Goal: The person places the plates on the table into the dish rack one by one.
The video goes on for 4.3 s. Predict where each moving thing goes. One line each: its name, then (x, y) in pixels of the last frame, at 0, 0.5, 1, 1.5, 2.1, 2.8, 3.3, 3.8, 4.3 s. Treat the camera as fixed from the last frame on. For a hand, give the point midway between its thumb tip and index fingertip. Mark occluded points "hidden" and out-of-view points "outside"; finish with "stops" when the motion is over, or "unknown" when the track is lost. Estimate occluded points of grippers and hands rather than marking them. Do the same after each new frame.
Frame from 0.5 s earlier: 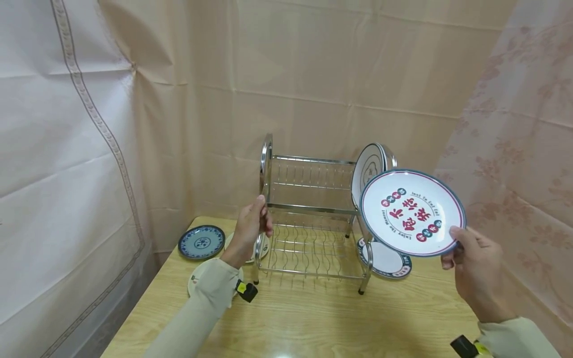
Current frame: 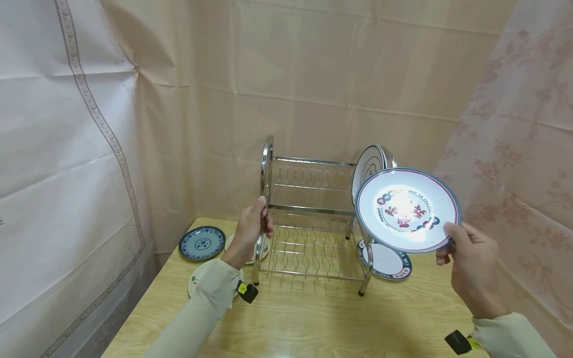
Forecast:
white plate with red characters: (408, 211) (404, 204) (401, 197) (401, 195) (394, 183) (387, 178) (378, 181) (371, 183) (368, 184)
right hand: (442, 222) (437, 217) (433, 210) (433, 212) (422, 199) (412, 197) (400, 198) (387, 197) (382, 196)

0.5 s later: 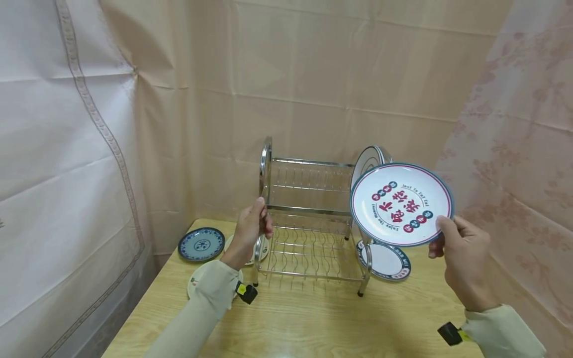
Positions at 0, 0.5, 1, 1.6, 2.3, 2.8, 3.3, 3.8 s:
white plate with red characters: (402, 204) (399, 197) (399, 195) (392, 184) (385, 179) (376, 182) (369, 183) (366, 185)
right hand: (434, 217) (431, 210) (430, 211) (420, 199) (410, 197) (398, 199) (385, 197) (380, 197)

